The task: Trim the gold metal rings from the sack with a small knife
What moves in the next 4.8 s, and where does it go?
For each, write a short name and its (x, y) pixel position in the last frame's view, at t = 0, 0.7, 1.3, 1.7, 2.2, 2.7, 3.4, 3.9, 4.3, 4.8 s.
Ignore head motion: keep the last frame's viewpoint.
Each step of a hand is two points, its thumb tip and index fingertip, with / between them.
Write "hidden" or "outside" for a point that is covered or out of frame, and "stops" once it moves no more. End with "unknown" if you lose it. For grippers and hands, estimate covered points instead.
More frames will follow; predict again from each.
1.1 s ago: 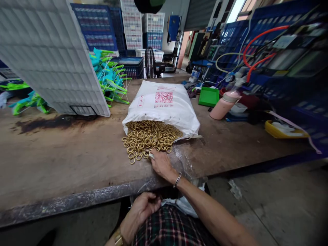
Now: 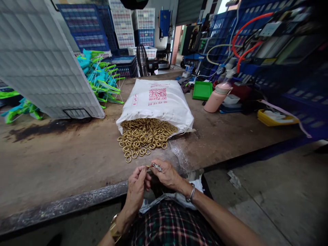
small trimming knife: (157, 167) (154, 163) (151, 169) (149, 170) (144, 165) (148, 154) (155, 156) (151, 158) (153, 157) (149, 166)
gold metal ring: (148, 167) (146, 167) (146, 168) (143, 170) (138, 164) (140, 170) hidden hidden hidden hidden
left hand: (146, 167)/(147, 169) (148, 168)/(149, 172) (146, 167)/(147, 171) (144, 169)/(145, 174) (140, 167)/(142, 172) (140, 168)/(141, 170) (142, 163)/(142, 161) (145, 167)/(146, 169) stops
right hand: (153, 168)/(151, 170) (150, 165)/(151, 170) (156, 173)/(150, 174) (155, 171)/(150, 170) (151, 164)/(147, 161) (149, 156)/(147, 151) (146, 162)/(148, 163) (145, 161)/(149, 167) (149, 161)/(150, 166) (153, 169)/(149, 170)

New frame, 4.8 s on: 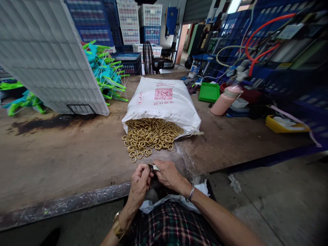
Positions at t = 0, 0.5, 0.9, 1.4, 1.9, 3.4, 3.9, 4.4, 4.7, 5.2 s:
small trimming knife: (155, 167) (157, 154) (152, 158) (150, 167) (151, 154) (156, 156) (156, 154) (158, 160) (154, 164) (154, 163)
right hand: (158, 171)/(154, 172) (156, 156)/(154, 155) (152, 160)/(148, 159) (154, 169)/(150, 171) (152, 156)/(151, 152) (151, 160)/(154, 163) (152, 159)/(153, 165) (156, 161)/(155, 166) (156, 165)/(153, 166) (158, 165)/(154, 164)

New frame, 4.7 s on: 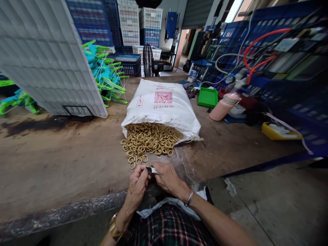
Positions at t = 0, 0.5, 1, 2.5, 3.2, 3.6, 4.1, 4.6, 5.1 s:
small trimming knife: (153, 170) (153, 169) (152, 167) (155, 161) (158, 166) (153, 170) (148, 162) (140, 162) (150, 168)
handful of gold rings: hidden hidden hidden hidden hidden hidden (142, 191) (131, 183) hidden
left hand: (150, 167)/(148, 173) (150, 168)/(148, 175) (151, 173)/(150, 180) unknown
right hand: (156, 172)/(153, 173) (158, 171)/(154, 170) (156, 170)/(153, 169) (151, 163)/(153, 174) (154, 165)/(153, 170) (154, 173)/(151, 173) (152, 167)/(149, 165) (142, 166)/(141, 160) (146, 170)/(145, 169)

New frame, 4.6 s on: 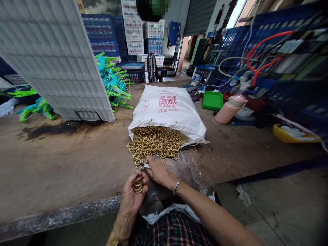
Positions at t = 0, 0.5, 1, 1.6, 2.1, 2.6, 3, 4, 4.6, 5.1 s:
small trimming knife: (146, 165) (157, 171) (159, 167) (156, 174) (154, 161) (152, 159) (159, 164) (157, 172) (154, 175) (155, 164)
gold metal ring: hidden hidden hidden hidden hidden (150, 163) (151, 170) (151, 172) (149, 174) (153, 175)
handful of gold rings: (138, 184) hidden hidden hidden (146, 189) (142, 188) hidden hidden hidden hidden
left hand: (138, 173)/(140, 173) (149, 172)/(149, 175) (154, 173)/(153, 179) (151, 172)/(151, 179) (148, 173)/(150, 181) (143, 173)/(143, 177) (148, 169)/(148, 171) (151, 172)/(150, 176) (150, 172)/(151, 176) (151, 176)/(151, 181)
right hand: (148, 169)/(147, 163) (153, 172)/(152, 172) (154, 169)/(157, 175) (158, 177)/(155, 178) (156, 163)/(152, 160) (153, 161)/(150, 159) (153, 167)/(153, 167) (157, 175)/(155, 176) (158, 177)/(154, 175) (158, 168)/(157, 167)

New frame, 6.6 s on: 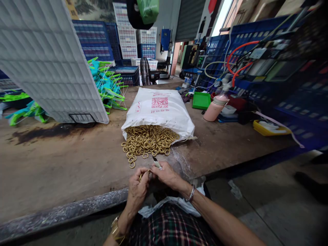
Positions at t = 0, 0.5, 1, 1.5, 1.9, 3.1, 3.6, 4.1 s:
small trimming knife: (157, 163) (156, 171) (160, 164) (183, 207) (185, 194) (179, 178) (179, 178) hidden
gold metal ring: (150, 170) (150, 170) (158, 179) hidden hidden hidden hidden hidden
handful of gold rings: (141, 177) (145, 181) (149, 185) hidden hidden hidden hidden hidden
left hand: (149, 171)/(150, 174) (149, 169)/(149, 176) (157, 180)/(156, 188) unknown
right hand: (151, 167)/(154, 174) (156, 172)/(155, 175) (162, 168)/(160, 168) (179, 207)/(177, 212) (179, 197)/(175, 200) (171, 180)/(169, 184) (170, 179)/(169, 183) unknown

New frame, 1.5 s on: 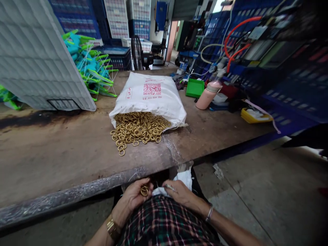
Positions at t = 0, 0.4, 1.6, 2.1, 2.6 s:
small trimming knife: (171, 188) (173, 177) (168, 163) (168, 163) hidden
right hand: (167, 188)/(165, 192) (167, 180)/(163, 183) (160, 165)/(158, 169) (160, 165)/(158, 168) unknown

